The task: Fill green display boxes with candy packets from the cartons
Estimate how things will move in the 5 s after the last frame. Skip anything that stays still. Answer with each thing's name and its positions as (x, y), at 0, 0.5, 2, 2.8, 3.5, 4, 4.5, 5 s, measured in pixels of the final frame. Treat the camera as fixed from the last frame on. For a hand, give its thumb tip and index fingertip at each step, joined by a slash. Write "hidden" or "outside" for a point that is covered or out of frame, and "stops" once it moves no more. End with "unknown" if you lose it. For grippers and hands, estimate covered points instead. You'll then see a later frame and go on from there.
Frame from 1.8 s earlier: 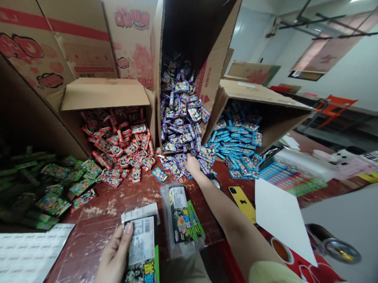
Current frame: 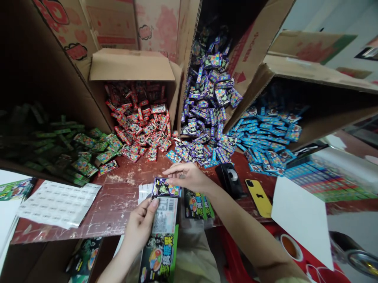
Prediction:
green and black display box: (161, 240) (159, 240) (159, 242) (148, 232) (151, 245) (151, 251) (152, 243) (155, 248)
purple candy packet: (166, 188) (164, 191) (160, 196) (155, 193) (154, 201) (154, 206) hidden hidden
red candy packet: hidden hidden hidden (165, 143) (171, 203) (174, 209) (167, 178) (156, 194)
left hand: (158, 201)/(162, 205) (155, 199)/(161, 204) (158, 201)/(163, 203) (147, 199)/(145, 195) (150, 208)/(147, 202) (152, 212)/(149, 206) (155, 205)/(145, 200) (162, 210)/(148, 201)
right hand: (168, 181)/(163, 174) (169, 187)/(168, 182) (169, 198)/(164, 197) (160, 147)/(163, 144) (173, 219)/(177, 207) (175, 230)/(177, 215) (164, 171)/(163, 160) (146, 191)/(151, 191)

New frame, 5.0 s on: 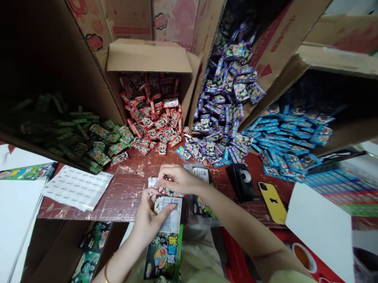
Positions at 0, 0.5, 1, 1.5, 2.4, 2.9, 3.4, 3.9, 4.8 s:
green and black display box: (164, 238) (151, 233) (132, 235) (155, 231) (161, 237) (159, 241) (160, 239) (160, 243) (159, 243)
red candy packet: (167, 188) (148, 194) hidden hidden hidden hidden hidden hidden hidden
green candy packet: hidden hidden (103, 157) (163, 162) (163, 191) (164, 199) (166, 198) (166, 201) hidden
left hand: (172, 203)/(158, 194) (150, 198)/(143, 197) (128, 203)/(120, 202) (157, 198)/(148, 190) (164, 203)/(154, 185) (161, 205)/(156, 199) (162, 206)/(156, 199) (161, 208)/(156, 203) (159, 200)/(158, 201)
right hand: (157, 184)/(162, 184) (144, 187)/(149, 190) (108, 159)/(108, 156) (168, 160)/(167, 148) (171, 196)/(164, 188) (173, 207)/(175, 196) (172, 211)/(182, 198) (174, 211)/(177, 202) (163, 204)/(164, 201)

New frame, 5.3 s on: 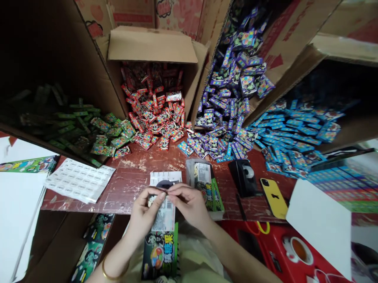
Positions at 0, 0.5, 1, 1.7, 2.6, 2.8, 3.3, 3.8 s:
green and black display box: (161, 236) (160, 225) (160, 225) (163, 231) (171, 234) (170, 234) (168, 238) (170, 238)
left hand: (162, 193)/(161, 193) (163, 184)/(162, 187) (164, 185)/(162, 187) (170, 195)/(160, 184) (166, 195)/(162, 190) (166, 193)/(161, 191) (166, 199)/(165, 194) (166, 196)/(170, 198)
right hand: (169, 192)/(168, 192) (168, 170)/(168, 170) (168, 169)/(169, 156) (165, 185)/(163, 176) (182, 195)/(192, 181) (183, 196)/(191, 181) (176, 196)/(189, 178) (180, 194)/(182, 177)

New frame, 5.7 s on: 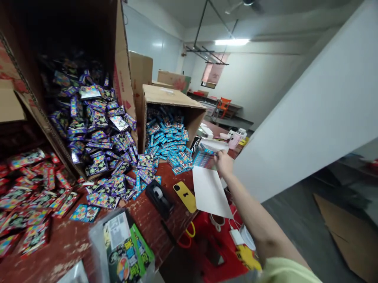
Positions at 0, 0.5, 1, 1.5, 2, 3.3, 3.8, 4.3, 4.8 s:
green and black display box: (120, 249) (120, 249) (120, 249) (123, 251) outside outside outside outside outside
blue candy packet: hidden hidden hidden hidden hidden hidden hidden (139, 180) (123, 199)
right hand: (215, 157)/(214, 156) (211, 154)/(210, 153) (193, 167)/(189, 162) (107, 234)/(116, 222) (84, 271)/(97, 264) (84, 277)/(101, 272) outside (138, 180)/(136, 177) (127, 201)/(128, 195)

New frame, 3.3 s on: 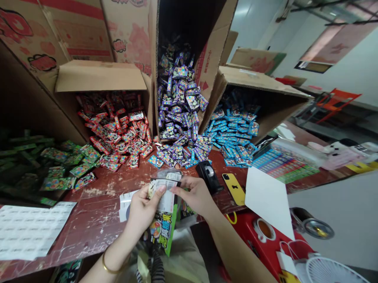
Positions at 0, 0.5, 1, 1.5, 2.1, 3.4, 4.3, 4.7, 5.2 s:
green and black display box: (162, 212) (156, 207) (145, 226) (143, 229) (138, 236) (141, 246) (128, 243) (129, 239) (128, 250)
blue candy packet: hidden hidden (194, 155) (183, 162) (169, 196) (149, 200) hidden hidden hidden
purple candy packet: hidden hidden hidden hidden hidden hidden (168, 153) (161, 186) (143, 193)
left hand: (165, 187)/(164, 191) (149, 183)/(149, 188) (131, 199)/(134, 198) (132, 197)/(137, 195) (136, 203)/(142, 201) (142, 206)/(149, 205) (123, 210)/(125, 213) (128, 202)/(131, 194) (132, 212)/(134, 202)
right hand: (168, 190)/(174, 195) (164, 204)/(159, 202) (193, 155)/(191, 152) (188, 165)/(187, 162) (170, 192)/(164, 197) (150, 200)/(144, 197) (167, 156)/(165, 151) (163, 181)/(159, 178) (151, 200)/(136, 182)

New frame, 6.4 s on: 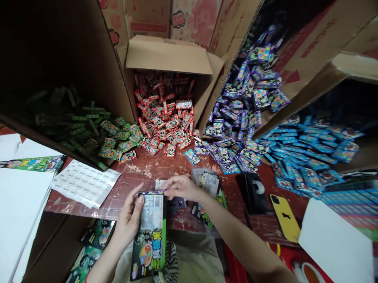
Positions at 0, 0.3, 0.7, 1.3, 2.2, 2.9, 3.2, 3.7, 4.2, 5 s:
green and black display box: (149, 233) (152, 235) (151, 239) (153, 230) (153, 232) (151, 232) (148, 231) (149, 227) (160, 238) (156, 245)
red candy packet: hidden hidden hidden (175, 156) (152, 186) (155, 190) hidden hidden hidden hidden
green candy packet: hidden hidden hidden hidden hidden hidden hidden (155, 153) (175, 173) (165, 202)
left hand: (145, 197)/(144, 185) (145, 198)/(147, 190) (156, 205)/(150, 204) (155, 199)/(143, 188) (154, 199)/(142, 186) (152, 201)/(144, 192) (151, 199)/(145, 198) (151, 197)/(143, 191) (166, 206)/(157, 195) (162, 207)/(157, 200)
right hand: (166, 196)/(163, 191) (169, 205)/(171, 192) (168, 192)/(167, 186) (171, 154)/(167, 147) (158, 188)/(154, 177) (154, 190)/(157, 192) (143, 156)/(145, 159) (150, 148)/(149, 145) (175, 159)/(165, 152) (173, 208)/(170, 202)

